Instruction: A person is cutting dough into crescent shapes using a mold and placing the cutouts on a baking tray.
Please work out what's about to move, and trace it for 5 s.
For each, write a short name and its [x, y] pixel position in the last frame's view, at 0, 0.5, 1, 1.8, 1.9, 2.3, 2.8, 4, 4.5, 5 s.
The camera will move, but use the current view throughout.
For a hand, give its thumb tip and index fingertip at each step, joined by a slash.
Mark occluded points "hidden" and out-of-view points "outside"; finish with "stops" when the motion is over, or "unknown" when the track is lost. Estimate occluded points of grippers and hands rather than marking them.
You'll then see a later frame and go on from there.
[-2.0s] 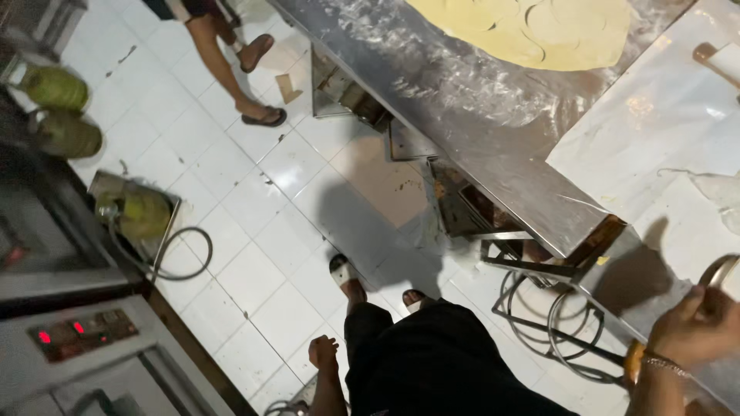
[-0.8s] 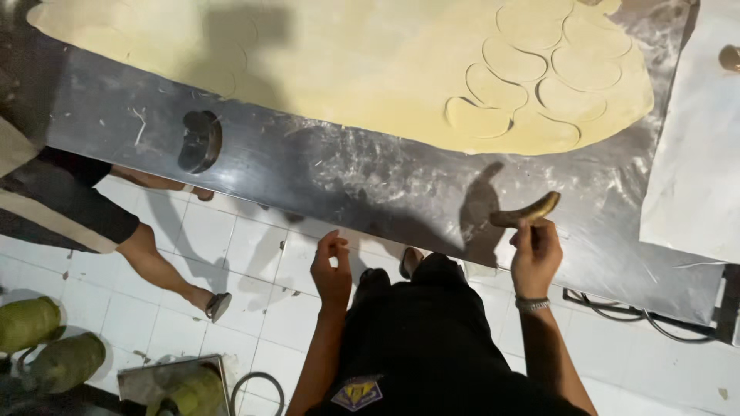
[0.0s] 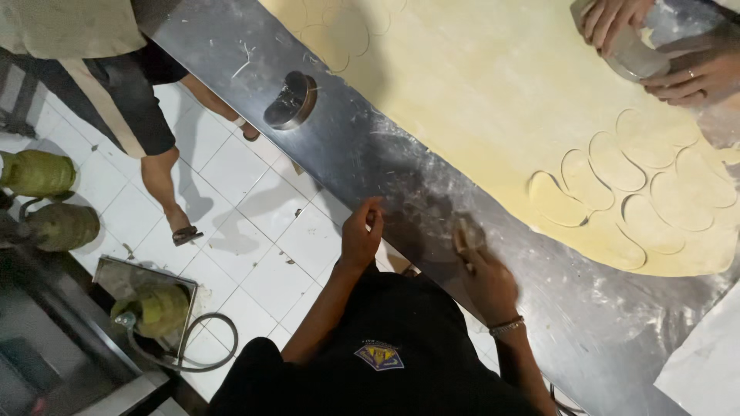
crescent metal mold: [465, 239] [377, 200] [381, 201] [411, 189] [411, 188] [416, 195] [425, 200] [429, 205] stops
pale dough piece: [555, 200] [555, 200] [555, 200] [581, 177] [567, 175] [571, 174] [553, 197] [591, 202] [562, 170] [625, 185]
left hand: [378, 214]/[382, 199] [358, 199]/[365, 185] [387, 187]/[403, 178] [389, 181]/[388, 177] [389, 178]/[388, 178] [402, 186]/[399, 181] [409, 185]/[407, 188] [569, 219]/[551, 213] [567, 181]/[570, 178] [594, 192]/[607, 189]
right hand: [458, 260]/[462, 256] [381, 215]/[383, 213] [399, 208]/[402, 200] [547, 183]/[548, 178] [550, 181]/[549, 180] [543, 184]/[552, 183] [550, 196]/[556, 190] [613, 183]/[616, 186] [579, 156]/[590, 147] [659, 181]/[666, 186]

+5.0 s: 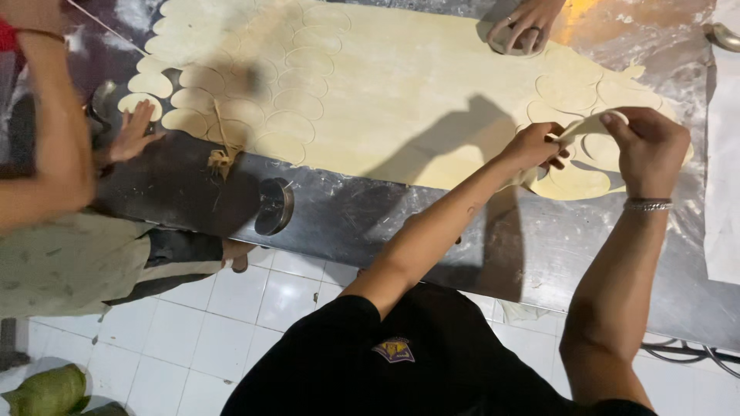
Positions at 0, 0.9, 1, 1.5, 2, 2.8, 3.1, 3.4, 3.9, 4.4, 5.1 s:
pale dough piece: [582, 129] [571, 239] [573, 239] [591, 232] [600, 237] [637, 212] [541, 214] [402, 217] [297, 208] [291, 204] [284, 201]
clump of dough scraps: [221, 162] [221, 162] [221, 162] [221, 162] [221, 162] [221, 162] [221, 162] [221, 162] [230, 176] [242, 192] hidden
left hand: [562, 146]/[569, 139] [545, 224]/[531, 223] [543, 211]/[537, 207] [530, 246]/[537, 220] [538, 252]/[543, 243] [532, 222]/[534, 218] [480, 207]/[485, 209] [329, 181]/[321, 170] [249, 152]/[224, 141] [243, 188]/[249, 176] [312, 193]/[310, 163]
right hand: [605, 114]/[613, 115] [588, 248]/[591, 250] [589, 256]/[593, 256] [588, 258]/[598, 261] [586, 253]/[597, 247] [633, 222]/[622, 208] [563, 190]/[550, 205] [430, 208]/[429, 194] [348, 199]/[344, 206] [341, 195]/[336, 201] [320, 165]/[296, 169]

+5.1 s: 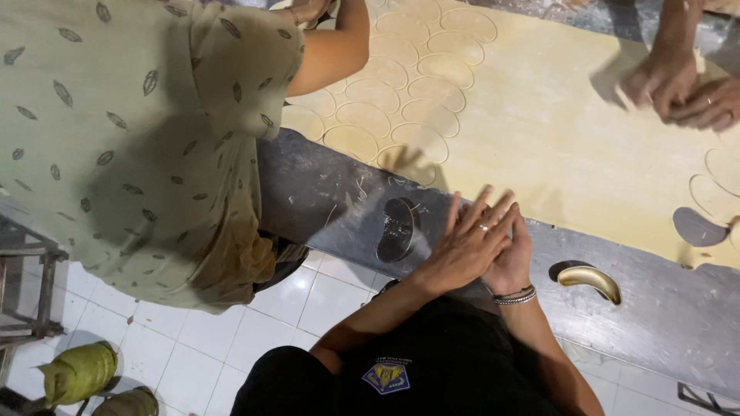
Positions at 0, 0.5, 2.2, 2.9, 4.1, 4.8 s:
pale dough piece: [507, 254] [508, 251] hidden [620, 310] outside outside
left hand: [514, 239]/[519, 204] [447, 216]/[478, 227] [502, 244]/[520, 225] [584, 226]/[643, 223] outside [690, 270]/[724, 298]
right hand: [516, 203]/[484, 204] [543, 203]/[522, 241] [526, 264]/[508, 265] [669, 267]/[645, 306] outside outside

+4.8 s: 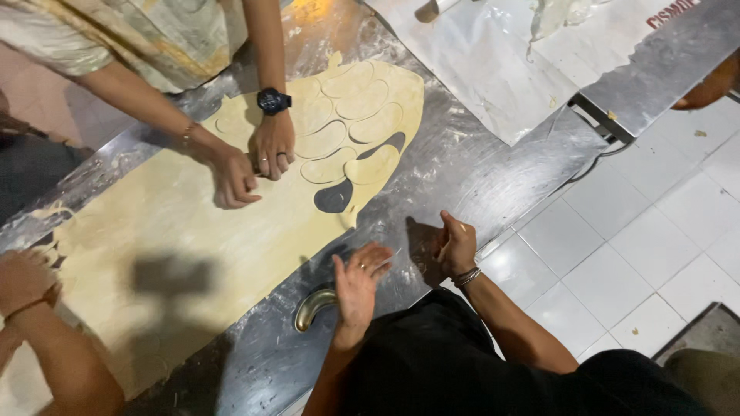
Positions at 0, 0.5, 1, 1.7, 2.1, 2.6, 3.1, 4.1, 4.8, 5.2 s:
crescent metal mold: [313, 305] [313, 305] [313, 305] [313, 305] [313, 305] [313, 305] [313, 305] [310, 310] [230, 385] [222, 386]
pale dough piece: [467, 191] [534, 146] [655, 119] hidden hidden hidden hidden hidden hidden hidden
left hand: [331, 257]/[373, 240] [314, 257]/[350, 250] [317, 259]/[343, 254] [301, 257]/[319, 252] [297, 267]/[315, 259] [301, 265]/[311, 264] [289, 265]/[313, 224] [305, 326]/[301, 310] [224, 373]/[215, 372] [161, 402]/[155, 399]
right hand: [446, 212]/[448, 239] [530, 146]/[540, 140] [685, 118]/[692, 115] [720, 191]/outside [631, 235]/[669, 223] [462, 272]/[459, 235] [330, 324]/[290, 306] [333, 304]/[316, 293] [241, 375]/[264, 367] [240, 357]/[241, 353]

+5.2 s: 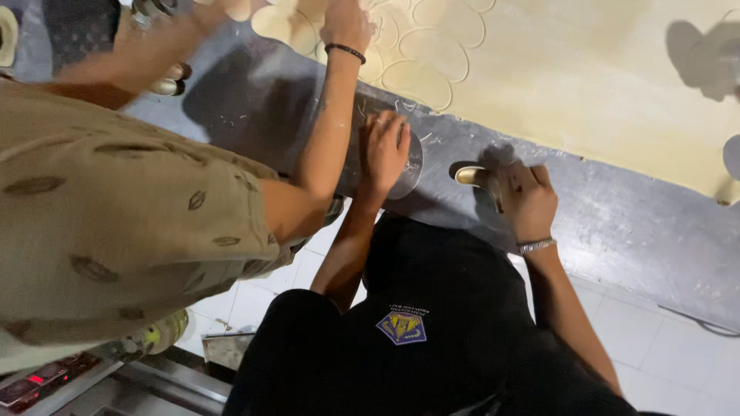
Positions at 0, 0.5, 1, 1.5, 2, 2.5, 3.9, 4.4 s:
crescent metal mold: [476, 178] [462, 175] [462, 175] [462, 175] [462, 175] [477, 176] [393, 292] [245, 353]
kidney-shaped steel dough cutter: [400, 162] [367, 144] [338, 140] [339, 134] [339, 134] [339, 134] [339, 134] hidden
left hand: [410, 127]/[406, 118] [404, 156]/[393, 121] [359, 138]/[359, 108] [389, 157]/[397, 148] [381, 168]/[389, 162] [381, 170]/[387, 165] [380, 283]/[386, 288] [244, 357]/[243, 347]
right hand: [502, 172]/[510, 171] [451, 111]/[456, 106] [482, 92]/[484, 95] [464, 98]/[468, 98] [454, 98]/[458, 98] [494, 193]/[493, 184] [413, 311]/[414, 303] [267, 369]/[251, 369]

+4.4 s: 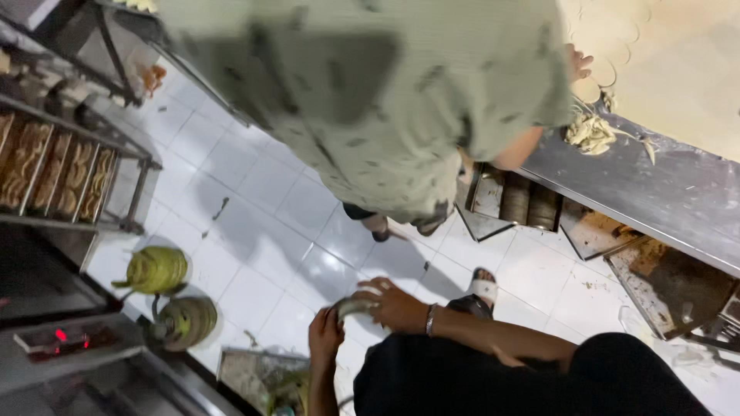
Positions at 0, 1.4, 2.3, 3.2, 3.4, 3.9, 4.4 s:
crescent metal mold: [353, 305] [267, 91] [375, 74] [422, 82] [416, 67] [398, 42] [399, 36]
dark patterned oven mitt: [314, 14] [314, 14] outside outside stops
wooden-handled metal scraper: [346, 22] [346, 22] [346, 22] outside outside stops
stack of crescent metal molds: [370, 31] [370, 31] [370, 31] [373, 31] [369, 19] [360, 10] [364, 4]
left hand: [340, 317]/[341, 307] [259, 115]/[272, 104] [316, 44]/[337, 23] [349, 45]/[362, 40] [343, 29]/[357, 18] outside [408, 12]/[407, 20]
right hand: [378, 321]/[365, 314] [266, 90]/[281, 80] [386, 96]/[375, 109] [425, 105]/[428, 115] [422, 89]/[426, 101] [406, 65]/[413, 66] [406, 55]/[410, 62]

